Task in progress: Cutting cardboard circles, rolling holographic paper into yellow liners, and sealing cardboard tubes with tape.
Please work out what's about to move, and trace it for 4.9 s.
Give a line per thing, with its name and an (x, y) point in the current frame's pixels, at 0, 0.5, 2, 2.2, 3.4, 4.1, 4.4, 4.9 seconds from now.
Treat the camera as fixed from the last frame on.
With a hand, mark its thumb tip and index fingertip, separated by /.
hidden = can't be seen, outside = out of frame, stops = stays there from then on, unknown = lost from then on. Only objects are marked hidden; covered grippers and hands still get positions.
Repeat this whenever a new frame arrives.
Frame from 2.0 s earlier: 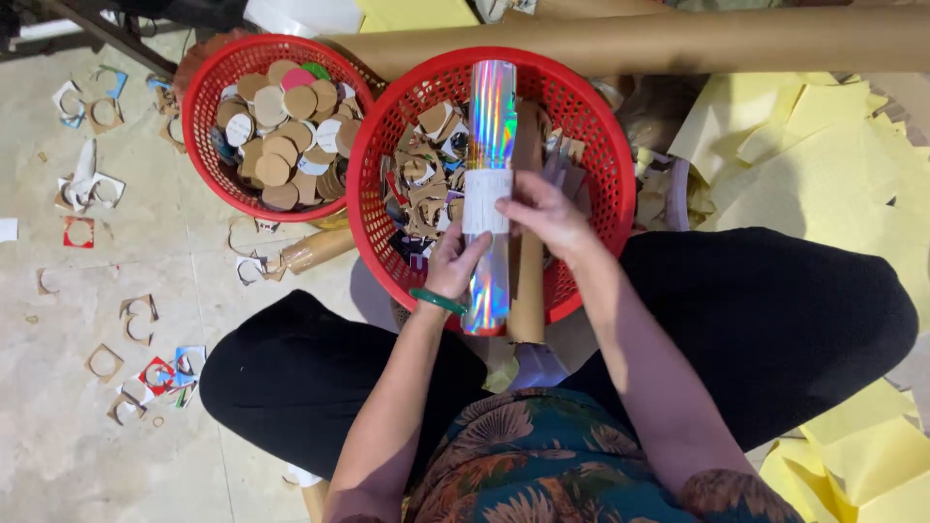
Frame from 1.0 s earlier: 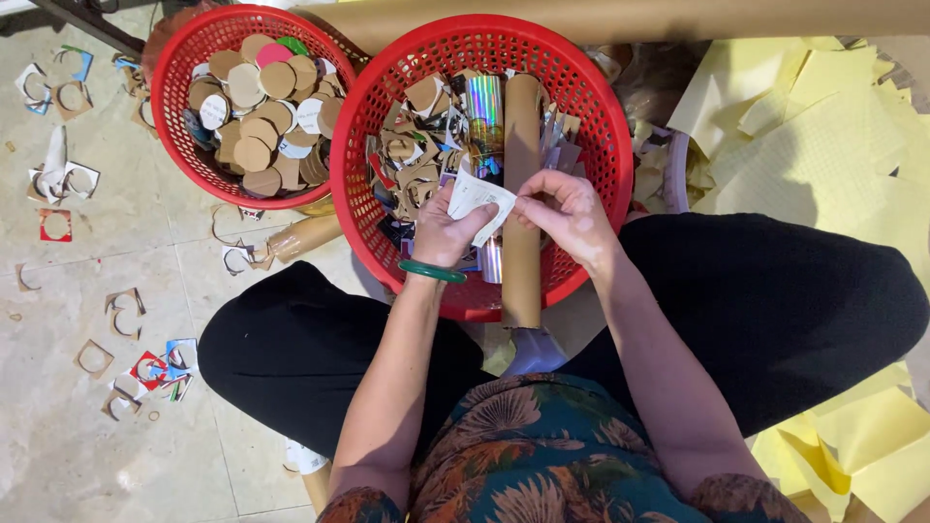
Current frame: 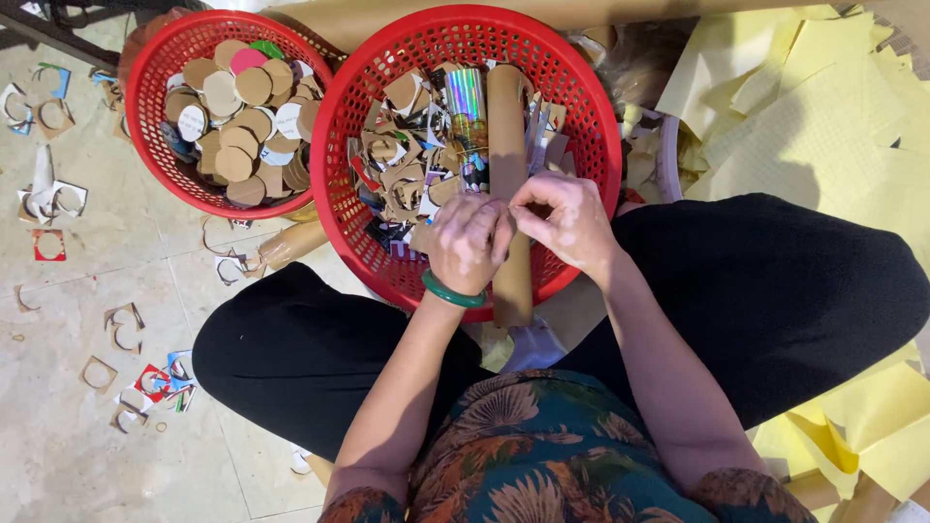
rolled holographic sheet: (471, 157) (471, 157) (471, 157) (471, 157) (555, 282) (467, 230) (441, 175) (432, 128)
white shipping label: (473, 174) (472, 159) (531, 188) (534, 191) hidden hidden hidden hidden
white label backing paper: hidden (627, 109) (749, 81) stops
brown cardboard tube: (509, 192) (509, 192) (537, 200) (546, 198) (665, 280) stops
left hand: (505, 212)/(498, 204) (417, 181)/(419, 180) (526, 232)/(524, 214) (514, 210)/(499, 204) (556, 267)/(546, 220) (451, 179)/(467, 186) (399, 134)/(445, 141) (356, 81)/(405, 71)
right hand: (516, 212)/(519, 205) (659, 134)/(654, 135) (539, 171)/(515, 169) (542, 165)/(531, 163) (701, 84)/(717, 85) (377, 113)/(380, 81) (511, 120)/(500, 112) (568, 242)/(551, 193)

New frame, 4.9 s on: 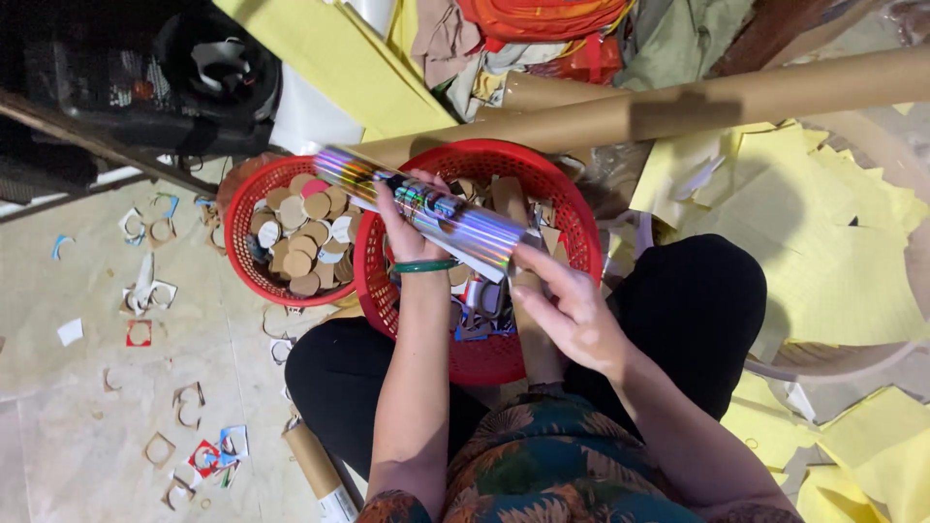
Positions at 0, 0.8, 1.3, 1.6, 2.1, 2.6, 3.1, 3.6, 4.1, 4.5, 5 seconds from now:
rolled holographic sheet: (421, 208) (432, 175) (510, 243) (509, 263) (472, 262) (464, 252) (440, 226) (554, 288) (774, 377) (791, 383) (648, 295)
left hand: (376, 183)/(411, 175) (447, 178)/(447, 152) (490, 264)/(485, 209) (495, 262)/(497, 223) (453, 271)/(485, 223) (455, 264)/(482, 216) (483, 224)/(494, 202) (555, 304)/(617, 263) (720, 408)/(742, 346) (772, 407)/(781, 350) (664, 254)/(657, 263)
right hand: (525, 287)/(510, 251) (508, 328)/(513, 289) (629, 285)/(623, 266) (643, 303)/(635, 288) (626, 366)/(620, 332) (618, 334)/(615, 312) (611, 285)/(592, 297) (686, 333)/(664, 336) (867, 396)/(863, 368) (873, 364)/(858, 350) (656, 197)/(662, 180)

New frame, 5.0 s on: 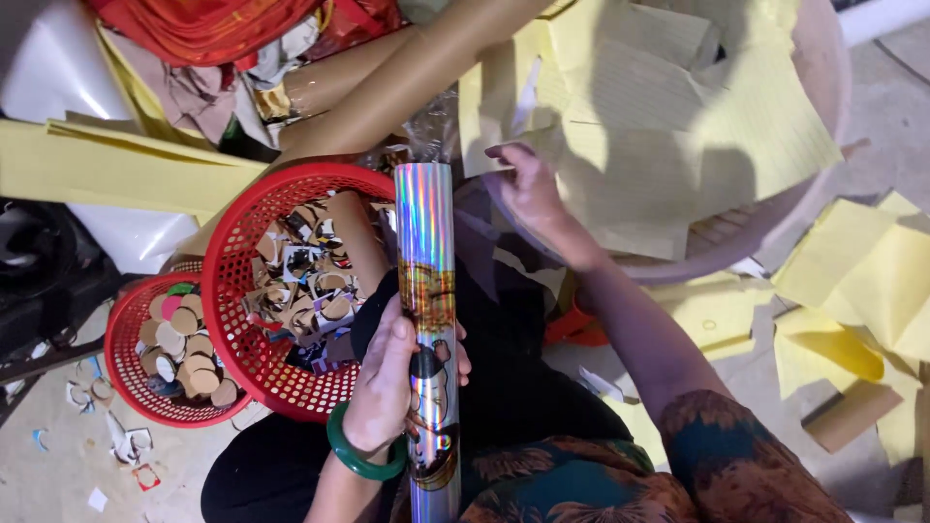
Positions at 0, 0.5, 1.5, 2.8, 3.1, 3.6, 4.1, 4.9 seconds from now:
rolled holographic sheet: (430, 349) (380, 343) (368, 347) (309, 407) (313, 404) (313, 405) (350, 424) outside
long yellow grid paper sheet: (516, 109) (519, 108) (555, 200) (376, 360) (404, 343) (408, 337) (390, 335) (506, 346)
left hand: (402, 320)/(441, 300) (337, 308)/(393, 293) (317, 303)/(371, 297) (239, 421)/(350, 335) (248, 413)/(346, 340) (260, 420)/(339, 355) (346, 439)/(331, 379) outside/(237, 497)
right hand: (489, 172)/(487, 151) (586, 112)/(581, 111) (614, 88)/(618, 78) (386, 373)/(365, 307) (419, 336)/(396, 315) (408, 331)/(387, 322) (377, 350)/(366, 331) (812, 85)/(816, 108)

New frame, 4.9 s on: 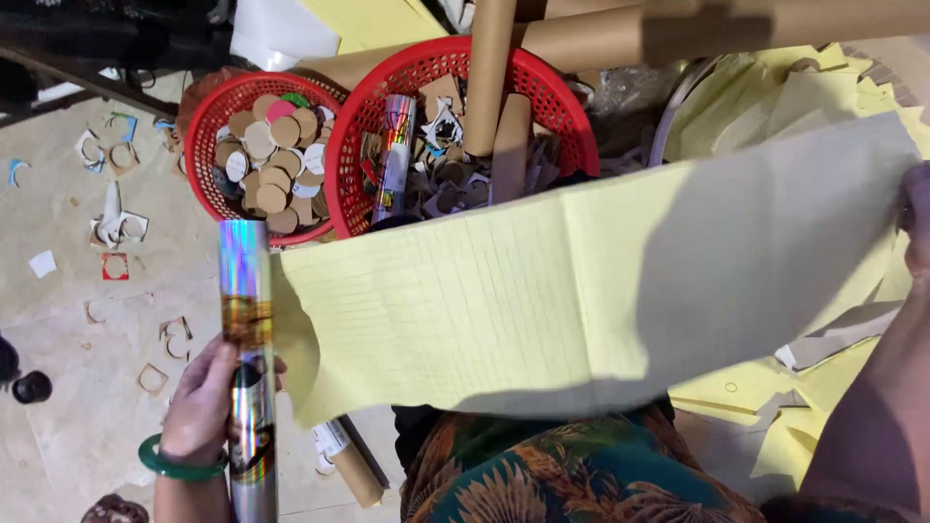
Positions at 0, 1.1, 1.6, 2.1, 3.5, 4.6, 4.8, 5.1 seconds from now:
rolled holographic sheet: (250, 378) (475, 295) (480, 292) (487, 310) (532, 321) (541, 314) (538, 311) hidden
long yellow grid paper sheet: (581, 298) (517, 308) (507, 300) (500, 283) (517, 265) (516, 264) (523, 260) (520, 270)
yellow paper sheet: hidden (717, 426) (740, 321) (820, 208) (818, 220) stops
left hand: (230, 346)/(259, 336) (516, 302)/(522, 245) (520, 295)/(514, 242) (530, 315)/(523, 262) (540, 322)/(546, 273) (360, 341)/(362, 338) (358, 343)/(350, 347) (478, 362)/(472, 323)
right hand: (914, 191)/(906, 211) (653, 167)/(636, 180) (698, 256)/(694, 233) (762, 165)/(795, 130) (592, 330)/(583, 319) (612, 326)/(600, 321) (606, 316)/(599, 310) (570, 299)/(587, 277)

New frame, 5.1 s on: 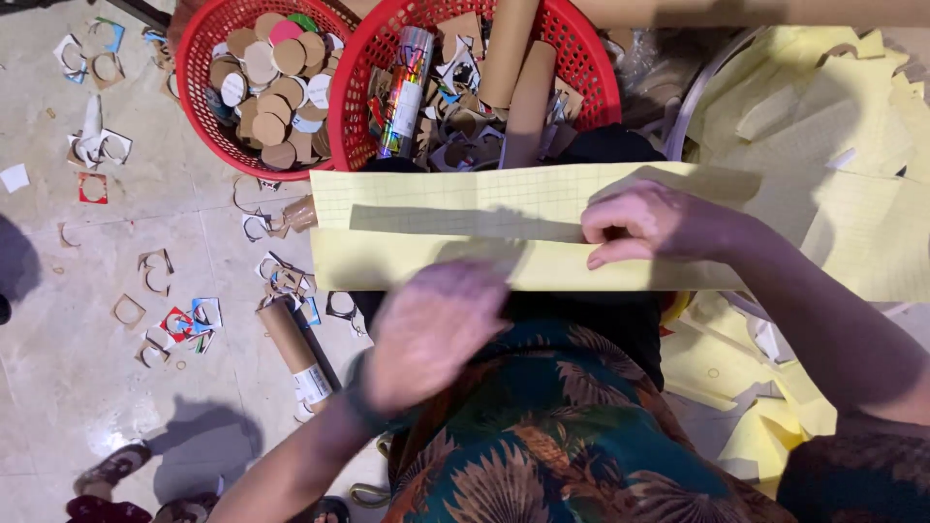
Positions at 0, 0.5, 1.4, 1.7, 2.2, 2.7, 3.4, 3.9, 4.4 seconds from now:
brown cardboard tube: (527, 105) (527, 105) (527, 105) (527, 105) (527, 105) (527, 105) (527, 105) (458, 169) hidden
long yellow grid paper sheet: (545, 232) (541, 242) (404, 68) (407, 117) (302, 83) (247, 91) (143, 102) (112, 108) (369, 40)
left hand: (495, 323)/(495, 281) (527, 301)/(540, 264) (416, 36)/(411, 26) (336, 47)/(359, 58) (306, 59)/(320, 71) (252, 63)/(275, 76) (180, 64)/(185, 71) (77, 74)/(81, 40) (405, 150)/(297, 23)
right hand: (593, 268)/(613, 247) (554, 292)/(556, 235) (459, 195)/(457, 137) (538, 98)/(454, 97) (437, 114)/(440, 99) (426, 135)/(423, 104) (481, 239)/(471, 220) (434, 214)/(417, 133) (443, 223)/(435, 178)

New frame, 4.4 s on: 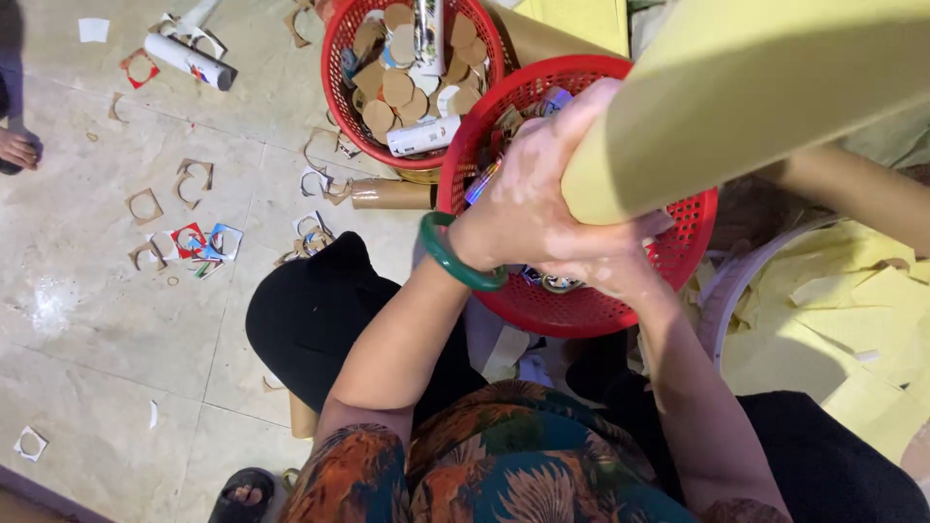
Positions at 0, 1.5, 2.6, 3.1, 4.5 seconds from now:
brown cardboard tube: hidden (608, 270) (867, 251) (880, 305) (626, 455)
long yellow grid paper sheet: (668, 131) (605, 266) (836, 174) (923, 246) (577, 472)
left hand: (640, 229)/(623, 92) (630, 307)/(601, 257) (851, 284)/(775, 162) outside/(871, 229) outside/(552, 453)
right hand: (546, 271)/(556, 228) (633, 256)/(615, 238) outside (674, 431)/(682, 420) unknown

